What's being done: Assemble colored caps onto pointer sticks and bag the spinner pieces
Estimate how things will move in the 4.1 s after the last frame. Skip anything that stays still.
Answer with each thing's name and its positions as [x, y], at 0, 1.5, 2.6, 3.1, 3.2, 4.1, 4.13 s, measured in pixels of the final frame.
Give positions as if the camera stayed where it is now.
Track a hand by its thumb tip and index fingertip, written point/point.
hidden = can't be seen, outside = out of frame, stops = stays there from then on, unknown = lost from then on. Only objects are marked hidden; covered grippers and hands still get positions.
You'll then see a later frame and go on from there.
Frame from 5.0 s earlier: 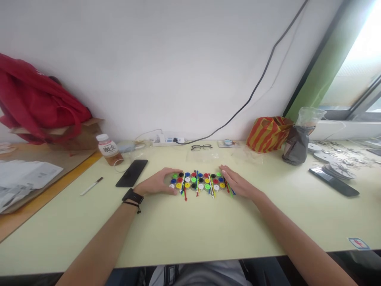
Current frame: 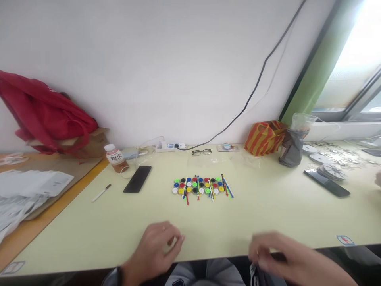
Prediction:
white round cap: [216, 191] [216, 191] [217, 188] [205, 209] stops
white pointer stick: hidden hidden [194, 196] [208, 209] [207, 204] stops
left hand: [179, 236]/[178, 246] [186, 184]/[178, 193] [202, 206]/[193, 212] [206, 213]/[200, 208] [206, 213]/[197, 208] [203, 209]/[204, 211] [202, 209]/[204, 210]

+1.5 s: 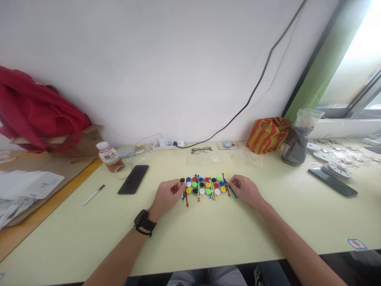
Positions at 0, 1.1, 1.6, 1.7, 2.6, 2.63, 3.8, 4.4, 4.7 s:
white round cap: [218, 191] [218, 188] [206, 211] stops
white pointer stick: hidden [194, 196] [208, 211] [208, 205] [208, 208] stops
left hand: [185, 184]/[176, 194] [203, 208]/[193, 215] [207, 216]/[200, 211] [207, 216]/[197, 211] [203, 211]/[205, 213] [203, 211]/[205, 212] [199, 208]/[203, 209] stops
right hand: [231, 184]/[232, 187] [222, 189]/[221, 190] [212, 214]/[209, 212] [213, 211]/[209, 209] [209, 211]/[211, 208] stops

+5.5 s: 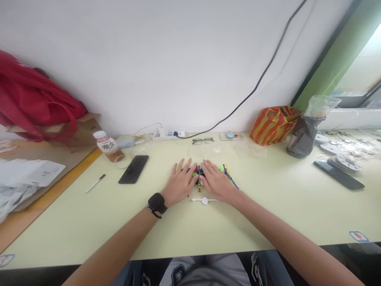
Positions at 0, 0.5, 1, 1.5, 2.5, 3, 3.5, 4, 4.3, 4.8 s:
white round cap: [205, 201] [205, 201] [205, 201] [205, 201] [202, 179] [202, 184] [203, 177] [204, 180] stops
white pointer stick: [205, 200] [205, 200] [205, 200] [205, 200] [203, 179] [204, 184] [204, 180] [205, 184] stops
left hand: [196, 177]/[198, 165] [195, 173]/[199, 163] [196, 171]/[199, 161] [197, 171]/[199, 161] [200, 170]/[205, 174] [203, 183]/[205, 178] [202, 181]/[202, 176] [205, 184]/[203, 179] [206, 185]/[205, 180] [204, 181]/[204, 178]
right hand: [202, 177]/[201, 165] [199, 173]/[199, 162] [213, 174]/[212, 160] [212, 170]/[210, 159] [207, 181]/[203, 180] [208, 188]/[203, 177] [209, 186]/[213, 161] [211, 180]/[213, 183] [206, 186]/[206, 182] [210, 184]/[211, 191]

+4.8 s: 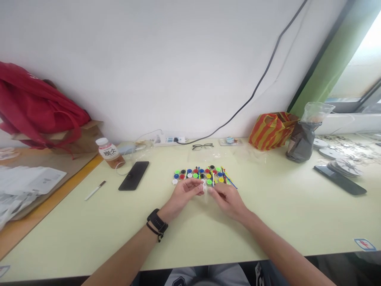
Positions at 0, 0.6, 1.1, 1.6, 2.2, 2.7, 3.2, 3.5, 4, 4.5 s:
white round cap: [205, 188] [208, 189] [242, 169] hidden hidden hidden hidden hidden [245, 177] [245, 177]
white pointer stick: [206, 191] [208, 193] [245, 164] hidden hidden hidden hidden hidden [246, 177] [246, 177]
yellow round cap: [221, 180] [221, 180] [221, 180] [221, 180] [221, 180] [221, 180] [221, 180] [221, 180] [221, 181] [217, 188]
yellow pointer stick: hidden hidden hidden hidden hidden hidden [231, 176] [230, 172] [222, 179] [213, 190]
left hand: [204, 187]/[204, 183] [207, 191]/[207, 188] [209, 194]/[210, 193] [211, 195]/[210, 195] [211, 196]/[210, 195] [211, 196]/[210, 195] [211, 196]/[210, 196] [211, 196]/[210, 195] [210, 195]/[208, 194] [205, 191]/[203, 191]
right hand: [211, 190]/[211, 197] [207, 193]/[206, 198] [241, 169]/[244, 177] [238, 174]/[241, 177] [233, 178]/[230, 181] [231, 177]/[228, 177] [234, 176]/[233, 179] [232, 176]/[231, 174] [225, 181]/[225, 184] [215, 191]/[216, 193]

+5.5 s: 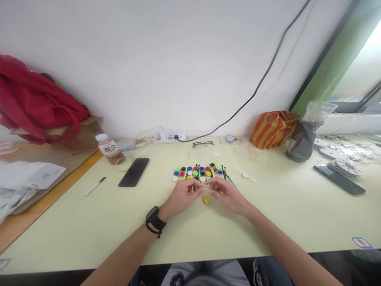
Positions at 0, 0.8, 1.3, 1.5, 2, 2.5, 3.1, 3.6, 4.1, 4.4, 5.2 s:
yellow round cap: [207, 199] [207, 199] [206, 195] [206, 196] [204, 197] [206, 208] [207, 194] [207, 195] [205, 190] [206, 190] [208, 194]
yellow pointer stick: [206, 188] [203, 199] [201, 197] [204, 197] [207, 197] [205, 208] [206, 194] [205, 200] [204, 197] [204, 196] [208, 195]
left hand: [204, 189]/[204, 190] [203, 204]/[200, 200] [207, 199]/[205, 201] [207, 202]/[204, 203] [195, 190]/[198, 184] [195, 186]/[196, 184] [205, 199]/[206, 193] [207, 194]/[209, 192] [204, 189]/[204, 188] [204, 189]/[204, 187] [207, 194]/[207, 192]
right hand: [209, 190]/[206, 186] [213, 199]/[212, 200] [212, 194]/[211, 196] [212, 196]/[211, 198] [214, 192]/[213, 187] [210, 210]/[214, 205] [214, 197]/[211, 200] [215, 193]/[211, 188] [211, 201]/[215, 206] [213, 198]/[215, 189] [211, 199]/[210, 188]

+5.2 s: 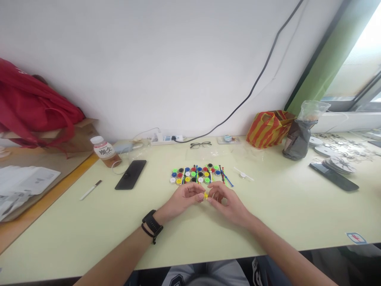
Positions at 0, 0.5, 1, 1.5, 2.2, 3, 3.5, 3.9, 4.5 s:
yellow round cap: [206, 195] [204, 191] [206, 195] [229, 180] [239, 169] [240, 172] stops
yellow pointer stick: [206, 196] [204, 194] [206, 196] [229, 181] [238, 168] [240, 171] stops
blue pointer stick: [228, 180] [228, 180] [228, 180] [228, 180] [228, 180] [226, 176] [230, 166] [222, 175] [220, 171]
right hand: [209, 200]/[208, 189] [213, 194]/[222, 204] [209, 199]/[209, 199] [230, 181]/[233, 187] [241, 174]/[244, 176] [227, 177]/[228, 181] [232, 168]/[229, 165] [220, 179]/[216, 173] [221, 173]/[217, 173]

